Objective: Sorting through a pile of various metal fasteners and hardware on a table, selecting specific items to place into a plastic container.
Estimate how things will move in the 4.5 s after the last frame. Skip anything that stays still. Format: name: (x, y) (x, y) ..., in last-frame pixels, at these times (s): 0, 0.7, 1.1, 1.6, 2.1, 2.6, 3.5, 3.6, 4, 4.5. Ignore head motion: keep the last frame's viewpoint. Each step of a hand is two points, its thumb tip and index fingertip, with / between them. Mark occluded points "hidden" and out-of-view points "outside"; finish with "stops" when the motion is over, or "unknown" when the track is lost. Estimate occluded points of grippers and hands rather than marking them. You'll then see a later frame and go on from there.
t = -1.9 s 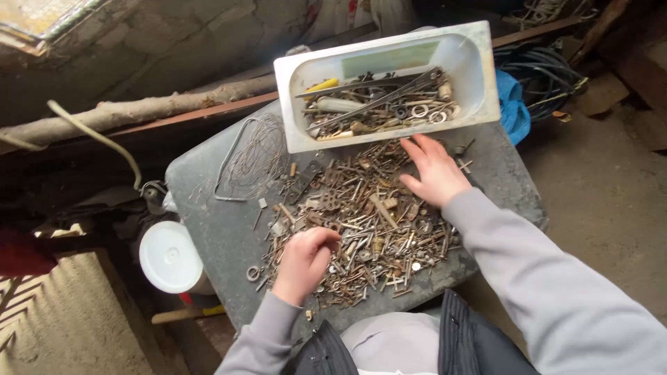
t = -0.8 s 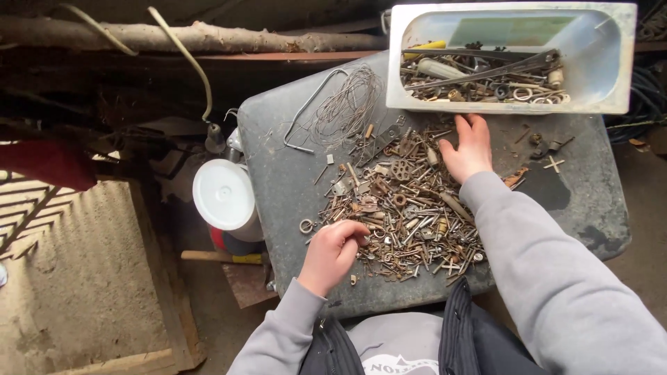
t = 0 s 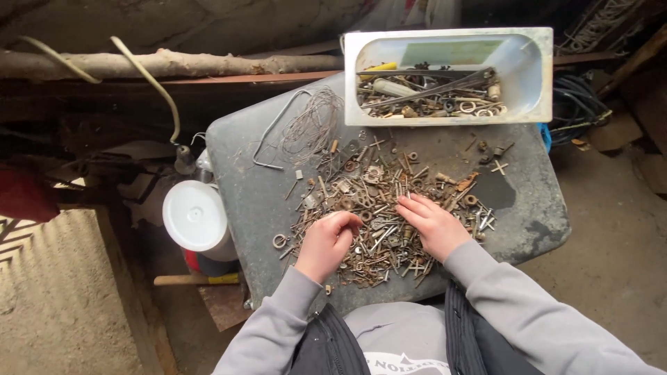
round metal ring fitting: hidden hidden (360, 190) (371, 124) (380, 89) stops
dark knob with threaded stem: (500, 151) (500, 151) (500, 151) (500, 151) (500, 151) hidden hidden hidden (388, 245) (365, 253)
left hand: (343, 230)/(361, 227) (362, 204)/(367, 195) (364, 199)/(364, 186) (371, 123)/(369, 117) (359, 114)/(357, 114) (387, 201)/(386, 201) (409, 254)/(418, 231) (421, 251)/(434, 235) (385, 232)/(402, 250) (374, 235)/(380, 250)
right hand: (419, 221)/(399, 209) (404, 200)/(407, 188) (409, 206)/(410, 195) (421, 230)/(414, 207) (459, 217)/(453, 209) (469, 175)/(483, 146) (448, 246)/(443, 230) (428, 253)/(421, 237) (422, 264)/(414, 237) (427, 264)/(429, 247)

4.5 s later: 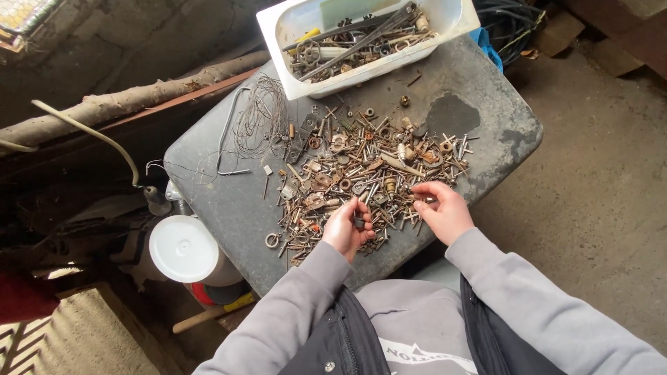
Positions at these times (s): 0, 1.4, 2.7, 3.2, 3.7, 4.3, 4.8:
long beige tapered tube: (400, 166) (397, 129) hidden hidden hidden hidden hidden
dark knob with threaded stem: (359, 222) (345, 210) hidden hidden hidden hidden hidden
left hand: (357, 198)/(367, 210) (336, 186)/(348, 194) (376, 135)/(380, 131) (366, 223)/(368, 182) (362, 203)/(351, 189) (373, 210)/(360, 198) (364, 202)/(364, 205)
right hand: (416, 206)/(413, 190) (424, 136)/(421, 135) (451, 152)/(443, 145) (413, 215)/(414, 185) (417, 198)/(421, 192) (430, 183)/(431, 165) (412, 208)/(421, 197)

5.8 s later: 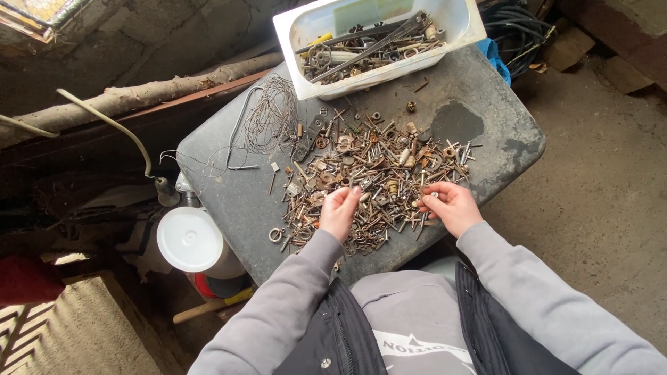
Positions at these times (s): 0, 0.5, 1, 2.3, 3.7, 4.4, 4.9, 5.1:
short dark metal rod: (351, 184) (345, 177) (349, 184) (350, 186) (389, 192) hidden hidden hidden
left hand: (357, 187)/(362, 203) (349, 187)/(355, 207) (354, 191)/(358, 212) (356, 191)/(360, 211) (395, 197)/(405, 194) (372, 62)/(358, 73) (328, 181)/(332, 166) (324, 206)/(325, 189)
right hand: (426, 200)/(423, 192) (429, 208)/(437, 206) (419, 214)/(427, 210) (426, 210)/(431, 213) (415, 185)/(398, 179) (455, 144)/(441, 144) (410, 52)/(400, 34) (426, 118)/(416, 105)

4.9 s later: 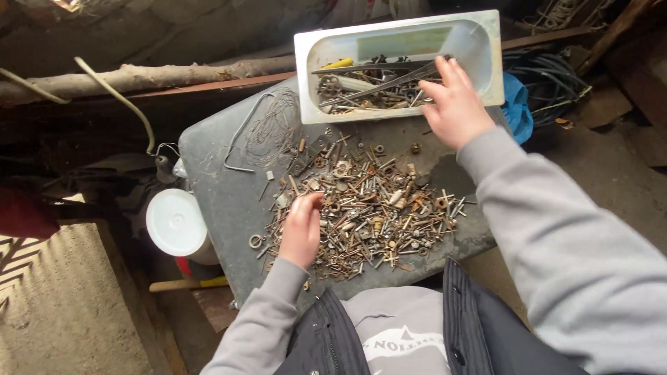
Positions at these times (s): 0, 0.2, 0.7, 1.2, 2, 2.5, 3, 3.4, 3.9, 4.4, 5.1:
white ceramic cylinder: (395, 197) (395, 197) (395, 197) (395, 197) (395, 197) (390, 194) (385, 190) (405, 236) (405, 257) (423, 261) (398, 268)
short steel socket: hidden hidden hidden hidden (405, 266) (435, 246) (433, 238) (413, 241) (409, 264) (428, 268) hidden
left hand: (314, 211)/(322, 197) (307, 231)/(312, 214) (257, 226)/(263, 212) (297, 247)/(301, 250) (362, 238)/(364, 216) (396, 194)/(393, 190) (395, 198)/(396, 186) (399, 244)/(405, 219) (357, 258)/(350, 220) (380, 237)/(370, 192) (296, 237)/(307, 225)
right hand: (425, 105)/(420, 83) (424, 175)/(416, 160) (415, 261)/(411, 249) (414, 301)/(410, 289) (401, 253)/(396, 249) (431, 232)/(425, 228) (430, 226)/(423, 222) (419, 228)/(409, 224) (403, 251)/(401, 243) (425, 255)/(422, 246) (392, 264)/(392, 255)

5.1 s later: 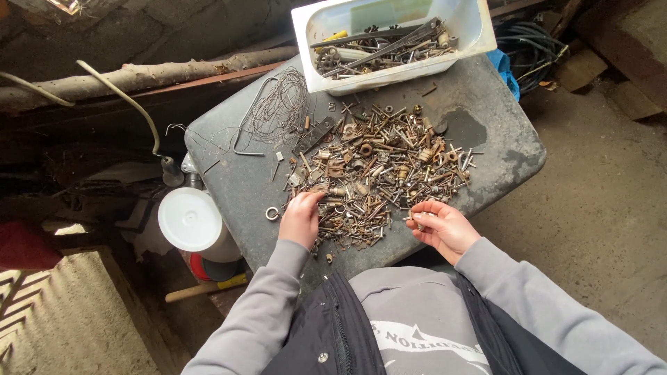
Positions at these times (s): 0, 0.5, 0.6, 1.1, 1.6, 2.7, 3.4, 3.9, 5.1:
white ceramic cylinder: (421, 220) (416, 229) (416, 231) (411, 241) (412, 221) hidden hidden hidden hidden
stubby beige cylinder: (361, 189) (361, 189) (361, 189) (360, 200) (389, 222) hidden hidden hidden hidden
left hand: (315, 209)/(324, 195) (341, 188)/(343, 187) (343, 191)/(346, 189) (356, 203)/(363, 192) (392, 207)/(404, 209) (446, 50)/(455, 42) (313, 223)/(319, 211) (283, 225)/(294, 215) (327, 235)/(331, 231)
right hand: (415, 216)/(413, 209) (408, 234)/(409, 228) (405, 235)/(405, 228) (409, 233)/(408, 226) (397, 224)/(400, 211) (453, 51)/(453, 52) (415, 211)/(407, 205) (391, 239)/(385, 232) (384, 247)/(376, 239)

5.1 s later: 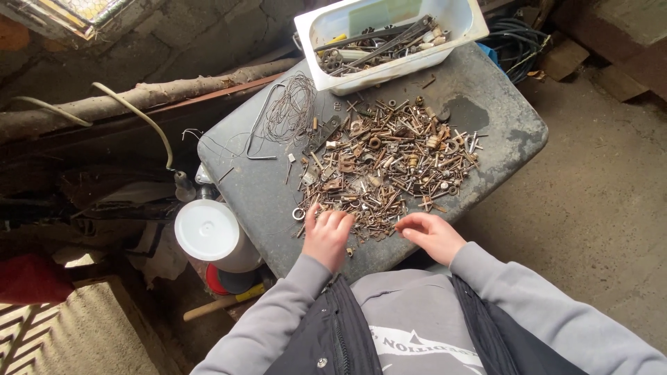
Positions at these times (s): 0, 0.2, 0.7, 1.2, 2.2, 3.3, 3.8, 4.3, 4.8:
left hand: (348, 225)/(351, 220) (396, 222)/(404, 207) (382, 212)/(389, 208) (379, 141)/(383, 136) (408, 135)/(413, 128) (451, 75)/(445, 70) (397, 92)/(395, 77) (402, 175)/(395, 138) (393, 200)/(392, 163)
right hand: (405, 232)/(396, 225) (411, 210)/(394, 212) (442, 200)/(433, 199) (447, 177)/(437, 175) (441, 166)/(436, 169) (443, 70)/(431, 68) (393, 53)/(400, 62) (417, 148)/(411, 122) (422, 184)/(413, 159)

